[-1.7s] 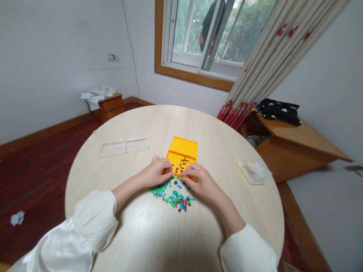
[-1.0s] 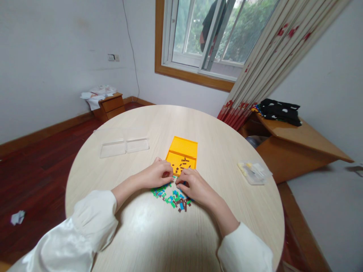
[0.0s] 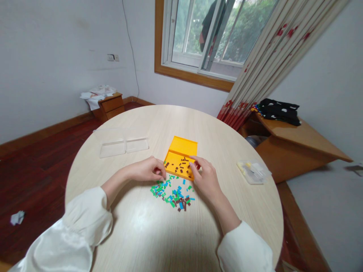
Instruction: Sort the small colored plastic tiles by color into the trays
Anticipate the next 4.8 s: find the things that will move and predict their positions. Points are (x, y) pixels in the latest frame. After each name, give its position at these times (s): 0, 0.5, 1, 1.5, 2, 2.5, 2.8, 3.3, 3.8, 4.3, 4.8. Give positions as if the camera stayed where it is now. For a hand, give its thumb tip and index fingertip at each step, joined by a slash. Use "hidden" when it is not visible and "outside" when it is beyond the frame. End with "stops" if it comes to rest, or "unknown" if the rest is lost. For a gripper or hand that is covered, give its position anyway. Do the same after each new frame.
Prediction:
small brown tile: hidden (159, 185) (159, 186) (160, 187) (169, 158) hidden hidden hidden hidden hidden hidden
left hand: (163, 180)/(165, 182) (158, 186)/(161, 190) (159, 189)/(160, 191) (159, 188)/(160, 191) (169, 160)/(170, 156) (165, 157)/(167, 156) (164, 163)/(168, 161) (162, 161)/(162, 164) (168, 167)/(170, 167) (168, 164)/(160, 169) (173, 188)/(170, 189)
right hand: (191, 164)/(188, 159) (190, 164)/(185, 159) (188, 167)/(182, 162) (188, 167)/(182, 163) (187, 167)/(182, 162) (187, 167)/(182, 163) (184, 171)/(180, 164) (183, 178)/(177, 169) (184, 175)/(180, 168) (190, 179)/(187, 182) (190, 202)/(186, 201)

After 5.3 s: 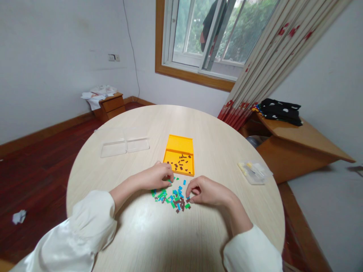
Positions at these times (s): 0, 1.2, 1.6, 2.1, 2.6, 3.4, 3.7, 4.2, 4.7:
small brown tile: (188, 199) (192, 161) hidden hidden hidden hidden hidden hidden hidden
small brown tile: hidden hidden hidden hidden hidden (168, 194) (169, 185) (170, 159) hidden
left hand: (171, 184)/(172, 185) (174, 175)/(165, 179) (174, 185)/(170, 187) (166, 205)/(167, 202) (163, 203)/(162, 198) (167, 197)/(167, 198) (170, 187)/(168, 188) (170, 162)/(170, 163) (170, 159)/(172, 156)
right hand: (191, 202)/(186, 201) (197, 161)/(191, 158) (197, 160)/(200, 148) (195, 163)/(197, 149) (195, 163)/(197, 149) (193, 164)/(195, 150) (193, 164)/(194, 149) (192, 164)/(193, 150) (182, 187)/(177, 190)

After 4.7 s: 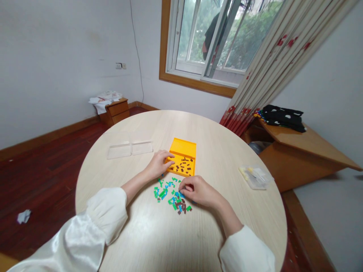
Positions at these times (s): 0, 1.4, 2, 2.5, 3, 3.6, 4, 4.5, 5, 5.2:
small brown tile: hidden (184, 197) (183, 194) (186, 193) (186, 192) (185, 184) (188, 167) hidden hidden hidden
left hand: (173, 162)/(174, 159) (172, 188)/(175, 186) (171, 187)/(172, 184) (170, 184)/(169, 185) (170, 183)/(169, 185) (171, 178)/(170, 182) stops
right hand: (183, 190)/(179, 193) (187, 201)/(182, 199) (185, 195)/(182, 197) (189, 196)/(185, 195) (189, 194)/(186, 197) (185, 184)/(184, 187) (189, 170)/(186, 168) (186, 202)/(181, 198) stops

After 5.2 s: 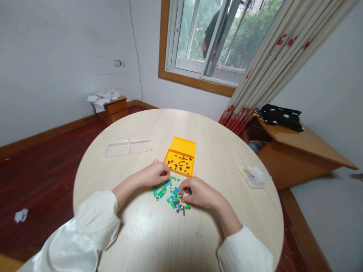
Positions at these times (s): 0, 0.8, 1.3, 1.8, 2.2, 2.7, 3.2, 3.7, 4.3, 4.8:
small brown tile: (180, 196) (181, 190) (199, 185) (215, 181) (213, 181) (203, 162) hidden hidden hidden hidden
long brown tile: (184, 212) (184, 212) (184, 212) (184, 212) (184, 212) (184, 212) (184, 212) (182, 213) (186, 170) hidden
left hand: (170, 177)/(168, 180) (171, 178)/(169, 180) (172, 173)/(170, 176) (171, 172)/(170, 176) (168, 167)/(168, 170) (167, 169)/(168, 171) (168, 169)/(168, 173) (169, 173)/(167, 176) (173, 183)/(173, 185) (172, 181)/(168, 184)
right hand: (185, 198)/(180, 199) (182, 192)/(179, 192) (201, 159)/(199, 153) (219, 164)/(216, 163) (214, 182)/(216, 184) (205, 162)/(203, 164) (190, 178)/(188, 177) (186, 213)/(181, 212) (188, 173)/(189, 173) (186, 172)/(184, 171)

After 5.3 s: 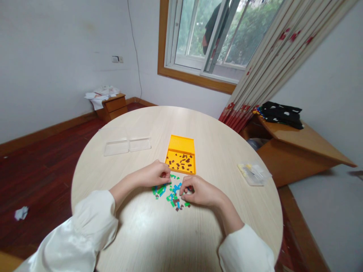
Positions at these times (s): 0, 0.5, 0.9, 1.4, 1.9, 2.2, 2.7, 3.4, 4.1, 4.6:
small brown tile: hidden (176, 194) (176, 194) (176, 190) (193, 158) hidden hidden hidden hidden hidden
small brown tile: hidden hidden hidden hidden hidden hidden (159, 193) (171, 163) hidden hidden
small brown tile: hidden hidden hidden hidden hidden hidden hidden hidden (178, 200) (191, 165)
left hand: (169, 181)/(164, 184) (158, 192)/(159, 196) (155, 194)/(158, 197) (155, 196)/(160, 198) (155, 196)/(158, 201) (156, 195)/(158, 200) (158, 196)/(161, 197) (170, 166)/(172, 167) (173, 164)/(173, 142) (176, 190)/(175, 191)
right hand: (184, 196)/(179, 198) (180, 195)/(173, 198) (179, 194)/(175, 198) (177, 189)/(176, 193) (194, 160)/(191, 156) (197, 160)/(194, 153) (196, 161)/(193, 154) (182, 181)/(178, 182) (183, 201)/(177, 203) (191, 166)/(190, 165)

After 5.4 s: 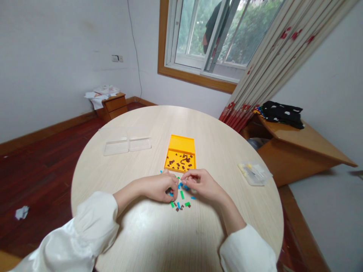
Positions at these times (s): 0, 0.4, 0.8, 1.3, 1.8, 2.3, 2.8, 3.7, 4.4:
square brown tile: (177, 209) (177, 209) (177, 209) (177, 209) (177, 209) (177, 209) (179, 212) (175, 165) hidden
left hand: (172, 199)/(172, 203) (171, 166)/(173, 167) (170, 161)/(172, 162) (171, 162)/(174, 157) (172, 162)/(166, 168) (178, 179)/(175, 181) (178, 217)/(182, 218) (175, 168)/(176, 168) (174, 166)/(177, 156)
right hand: (182, 182)/(181, 184) (177, 205)/(177, 205) (179, 205)/(177, 207) (179, 200)/(178, 204) (196, 161)/(193, 157) (185, 210)/(181, 206) (187, 206)/(183, 205) (194, 205)/(188, 204) (193, 208)/(186, 209)

